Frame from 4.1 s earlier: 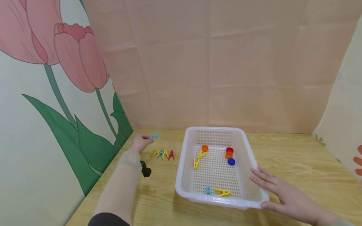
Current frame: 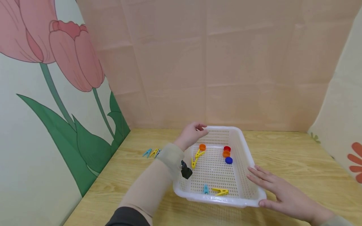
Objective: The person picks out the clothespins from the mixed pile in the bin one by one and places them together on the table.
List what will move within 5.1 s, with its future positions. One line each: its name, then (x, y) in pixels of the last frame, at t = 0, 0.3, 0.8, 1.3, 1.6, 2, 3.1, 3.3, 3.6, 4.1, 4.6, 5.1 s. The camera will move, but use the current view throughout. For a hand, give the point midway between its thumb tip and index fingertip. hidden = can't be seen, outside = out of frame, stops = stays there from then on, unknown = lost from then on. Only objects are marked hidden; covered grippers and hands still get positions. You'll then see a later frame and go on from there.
yellow clothespin: (221, 191) (221, 191) (221, 191) (221, 191) (221, 191) (221, 191) (223, 180) (223, 180) (224, 177) (227, 163) (221, 152) (209, 142)
left hand: (214, 130) (223, 141) (230, 165) (228, 181) (226, 186) (224, 187) (224, 182) (224, 181) (226, 178) (229, 166) (223, 154) (212, 145)

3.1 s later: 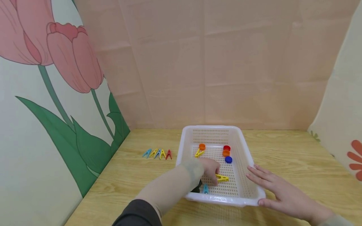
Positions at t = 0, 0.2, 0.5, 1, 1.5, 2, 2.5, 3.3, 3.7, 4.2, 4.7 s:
yellow clothespin: (222, 178) (222, 178) (224, 175) (227, 161) (220, 150) (208, 140) (192, 136) (164, 144) (162, 151) (166, 159) (169, 163)
left hand: (224, 180) (224, 179) (226, 176) (229, 164) (222, 153) (211, 143) (196, 139) (170, 146) (168, 153) (174, 161) (176, 165)

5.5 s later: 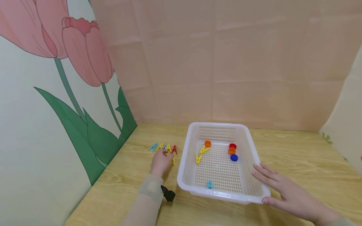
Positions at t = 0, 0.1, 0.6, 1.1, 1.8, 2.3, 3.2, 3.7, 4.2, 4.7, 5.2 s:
light blue clothespin: (210, 185) (210, 185) (210, 185) (210, 185) (210, 185) (209, 185) (213, 175) (217, 171) (218, 170) (225, 160) (226, 154)
left hand: (177, 153) (178, 150) (189, 136) (214, 143) (220, 171) (217, 184) (228, 175) (220, 174) (220, 171) (228, 161) (230, 156)

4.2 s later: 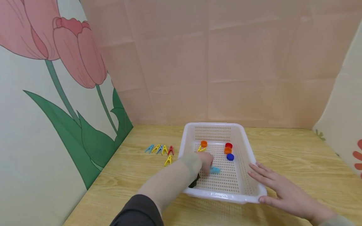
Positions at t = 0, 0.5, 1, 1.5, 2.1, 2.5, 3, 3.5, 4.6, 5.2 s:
light blue clothespin: (215, 170) (221, 159) (223, 154) (217, 146) (194, 140) (174, 139) (161, 146) (158, 155) (157, 159) (158, 160)
left hand: (217, 171) (225, 161) (226, 156) (219, 148) (198, 142) (179, 141) (166, 149) (164, 156) (165, 161) (166, 162)

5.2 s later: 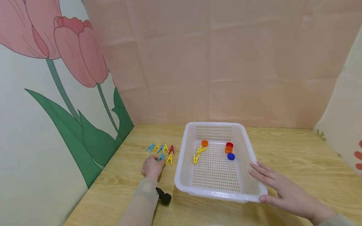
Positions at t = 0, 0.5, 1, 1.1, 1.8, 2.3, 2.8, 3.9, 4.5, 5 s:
yellow clothespin: (202, 149) (202, 149) (202, 149) (202, 149) (202, 149) (202, 149) (202, 149) hidden (212, 153) (213, 155)
left hand: (169, 160) (167, 157) (167, 156) (168, 155) (185, 133) (205, 124) (214, 130) (212, 144) (218, 152) (219, 150)

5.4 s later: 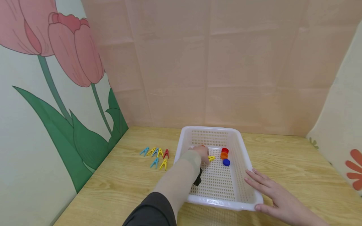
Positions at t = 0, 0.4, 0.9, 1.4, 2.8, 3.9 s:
yellow clothespin: (211, 158) (211, 159) (218, 155) (222, 149) (203, 131) (166, 133)
left hand: (214, 161) (214, 161) (221, 157) (225, 151) (206, 132) (169, 136)
right hand: (256, 194) (257, 194) (256, 193) (257, 193) (257, 195) (259, 186)

